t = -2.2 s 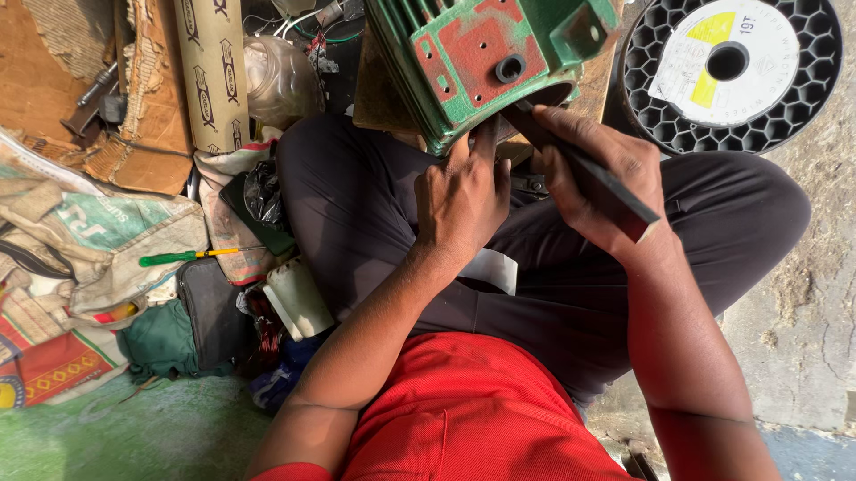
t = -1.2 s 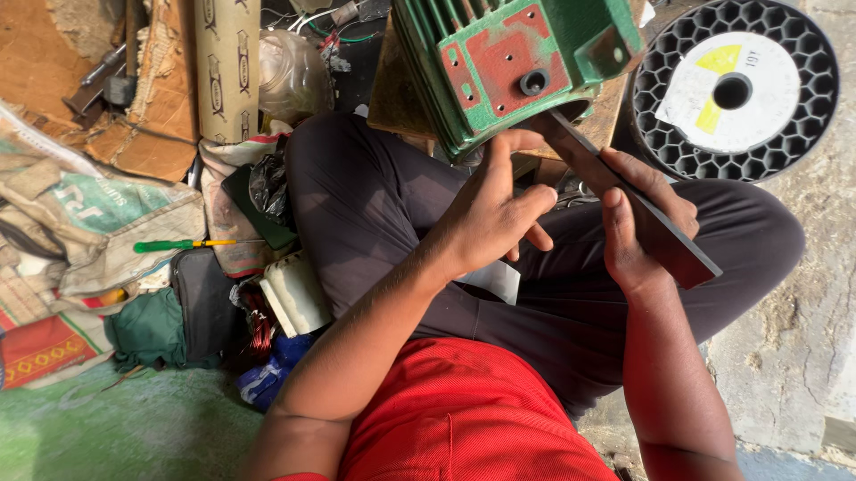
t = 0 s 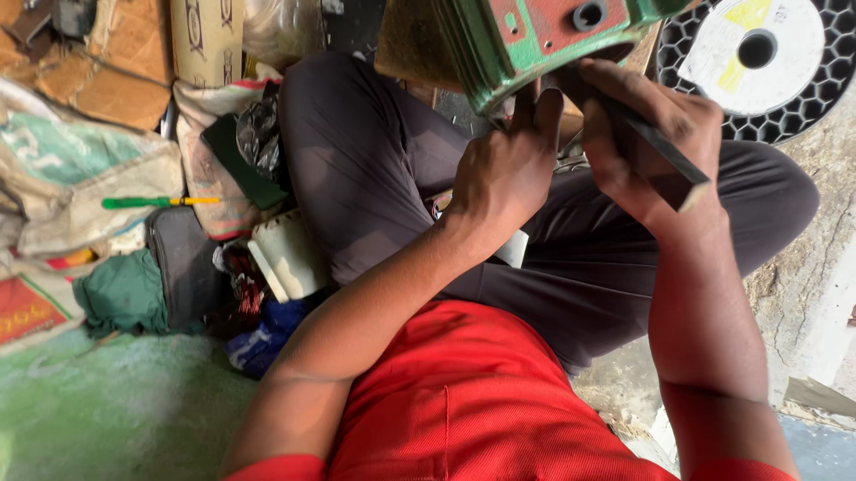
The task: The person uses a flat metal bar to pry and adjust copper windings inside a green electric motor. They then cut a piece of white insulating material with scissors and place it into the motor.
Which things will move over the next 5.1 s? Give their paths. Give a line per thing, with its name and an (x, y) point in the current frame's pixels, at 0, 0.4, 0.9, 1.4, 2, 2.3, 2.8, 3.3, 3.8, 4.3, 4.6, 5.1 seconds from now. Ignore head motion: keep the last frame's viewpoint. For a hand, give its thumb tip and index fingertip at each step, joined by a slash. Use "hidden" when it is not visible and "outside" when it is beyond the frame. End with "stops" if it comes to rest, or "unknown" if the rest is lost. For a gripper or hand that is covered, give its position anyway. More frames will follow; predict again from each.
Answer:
flat dark metal bar: (639, 136) (649, 151) (640, 144) (650, 145) (653, 150) (643, 148) (645, 115) (641, 134) (645, 133) (633, 145) (608, 147) (646, 138)
left hand: (537, 130)/(543, 93) (541, 124)/(545, 93) (538, 129)/(545, 99) (541, 129)/(537, 119) (548, 129)/(544, 111) (547, 138)/(548, 102) (544, 153)/(551, 94) (537, 121)/(552, 87) (547, 119)/(554, 93) (565, 122)/(555, 100) (537, 134)/(545, 95) (555, 112)/(563, 84)
right hand: (603, 106)/(592, 74) (615, 120)/(621, 84) (611, 117)/(614, 90) (629, 120)/(635, 93) (636, 133)/(643, 100) (621, 124)/(625, 90) (600, 75)/(602, 43) (606, 107)/(607, 67) (607, 106)/(611, 71) (600, 116)/(601, 77) (576, 98)/(576, 63) (609, 109)/(611, 68)

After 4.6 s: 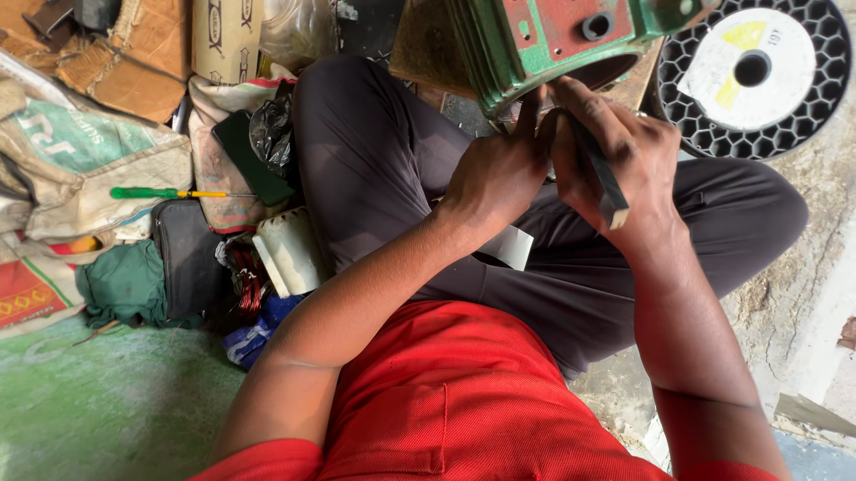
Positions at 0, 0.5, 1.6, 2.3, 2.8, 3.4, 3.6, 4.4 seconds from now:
flat dark metal bar: (591, 160) (625, 155) (610, 168) (640, 156) (632, 155) (634, 157) (623, 164) (594, 165)
left hand: (529, 150)/(536, 115) (545, 131)/(552, 106) (546, 143)/(541, 136) (544, 136)/(541, 127) (536, 142)/(539, 126) (531, 145)/(534, 129) (524, 153)/(533, 134) (527, 157)/(532, 113)
right hand: (564, 117)/(563, 86) (592, 128)/(594, 92) (584, 146)/(583, 110) (611, 135)/(617, 104) (609, 133)/(616, 108) (606, 134)/(615, 105) (598, 146)/(604, 115) (575, 140)/(581, 102)

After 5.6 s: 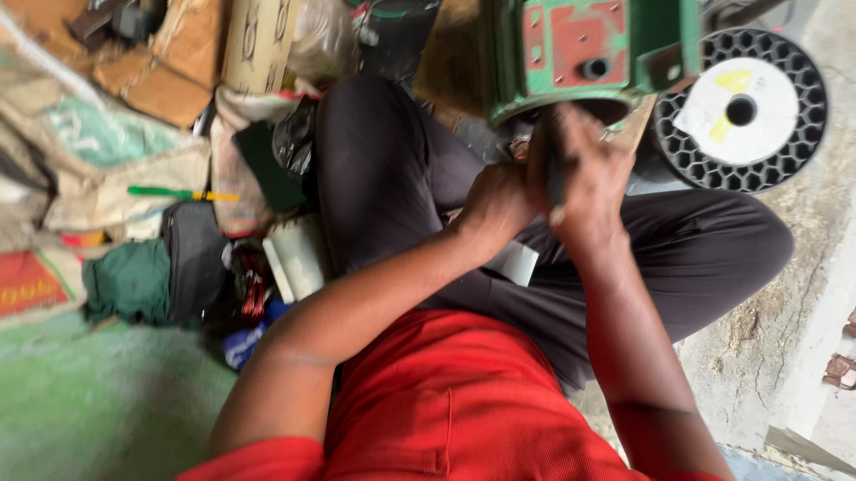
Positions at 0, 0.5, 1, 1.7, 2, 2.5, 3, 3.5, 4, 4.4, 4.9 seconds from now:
flat dark metal bar: (554, 163) (615, 177) (580, 154) (601, 179) (609, 175) (564, 159) (563, 147) (621, 175) (598, 180) (608, 178) (638, 162)
left hand: (535, 184)/(532, 162) (561, 151)/(548, 126) (542, 173)/(539, 171) (558, 154)/(543, 145) (562, 154)/(534, 111) (531, 173)/(529, 175) (533, 179)/(529, 190) (558, 152)/(550, 121) (556, 153)/(547, 138) (562, 155)/(541, 147) (544, 153)/(538, 152)
right hand: (544, 142)/(556, 96) (596, 153)/(605, 127) (559, 122)/(565, 98) (578, 151)/(586, 124) (589, 146)/(595, 119) (550, 121)/(558, 86) (547, 116)/(551, 90) (604, 148)/(615, 120) (585, 159)/(597, 134) (592, 157)/(604, 130) (605, 123)/(605, 101)

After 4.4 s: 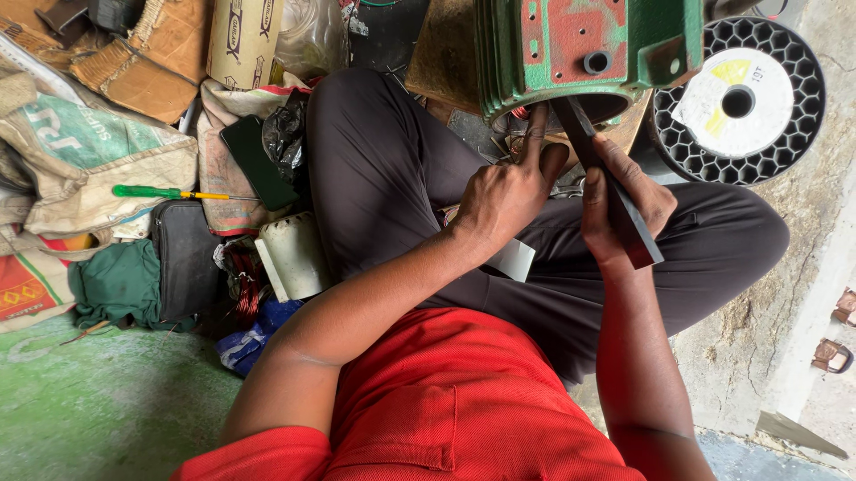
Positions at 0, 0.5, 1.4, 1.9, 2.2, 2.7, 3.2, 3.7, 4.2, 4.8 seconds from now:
flat dark metal bar: (609, 183) (639, 168) (560, 174) (623, 189) (607, 178) (570, 147) (615, 182) (619, 183) (615, 186) (647, 185)
left hand: (561, 158)/(540, 150) (543, 155)/(536, 154) (532, 180)/(533, 185) (551, 150)/(548, 152) (550, 158)/(548, 148) (537, 174)/(536, 182) (565, 157)/(533, 160) (569, 155)/(530, 126) (557, 156)/(544, 150) (545, 155)/(545, 149)
right hand: (592, 161)/(604, 134) (606, 128)/(607, 106) (544, 144)/(560, 101) (604, 160)/(610, 133) (588, 152)/(594, 129) (552, 109)/(552, 91) (593, 157)/(602, 133) (596, 161)/(598, 133) (587, 161)/(595, 128) (621, 140)/(625, 118)

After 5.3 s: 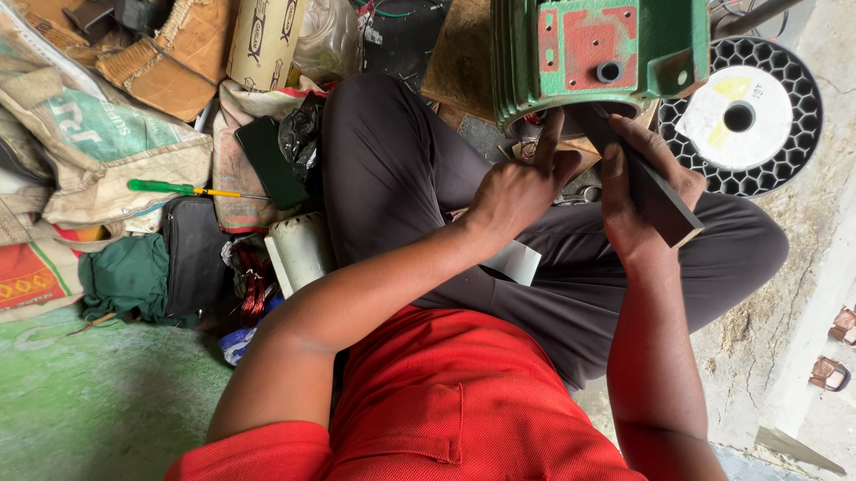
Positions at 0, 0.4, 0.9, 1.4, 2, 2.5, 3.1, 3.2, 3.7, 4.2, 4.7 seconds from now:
flat dark metal bar: (639, 176) (600, 153) (606, 161) (609, 164) (618, 172) (585, 160) (607, 179) (601, 181) (599, 174) (594, 148) (603, 171)
left hand: (567, 160)/(543, 148) (542, 162)/(546, 149) (561, 117)/(475, 85) (559, 112)/(492, 70) (557, 105)/(500, 69) (555, 104)/(496, 68) (554, 100)/(501, 64) stops
right hand: (611, 143)/(619, 121) (578, 114)/(579, 97) (583, 129)/(587, 96) (586, 133)/(596, 104) (590, 143)/(601, 120) (568, 126)/(573, 95) (589, 157)/(597, 126) (586, 160)/(595, 133) (580, 147)/(573, 114) (575, 118)/(577, 95) (587, 144)/(594, 122)

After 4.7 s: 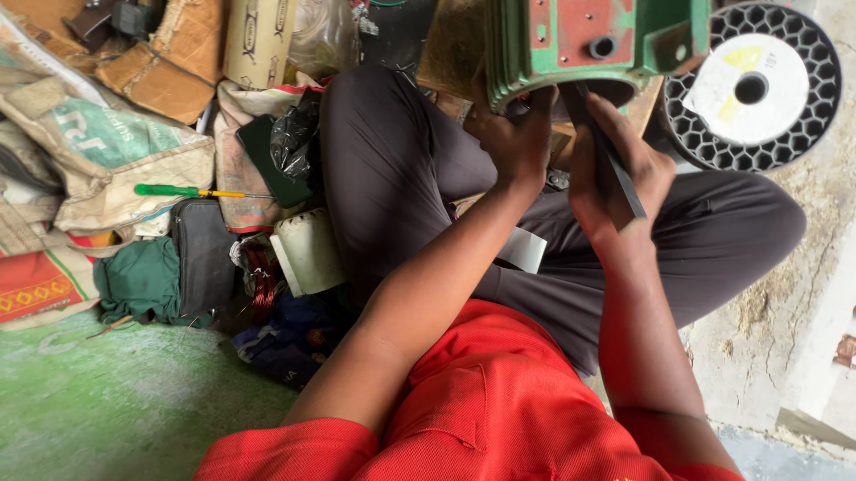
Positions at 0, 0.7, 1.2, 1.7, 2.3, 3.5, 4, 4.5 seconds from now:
flat dark metal bar: (606, 156) (637, 169) (574, 161) (591, 140) (672, 254) (532, 126) (727, 142) (727, 224)
green electric motor with copper windings: (588, 44) (593, 42) (591, 52) (587, 48) (586, 36) hidden outside (579, 0)
right hand: (588, 130)/(594, 106) (615, 132)/(622, 107) (563, 127)/(574, 96) (572, 103)/(579, 77) (672, 210)/(655, 211) (555, 157)/(560, 116) (711, 145)/(710, 138) (707, 192)/(715, 187)

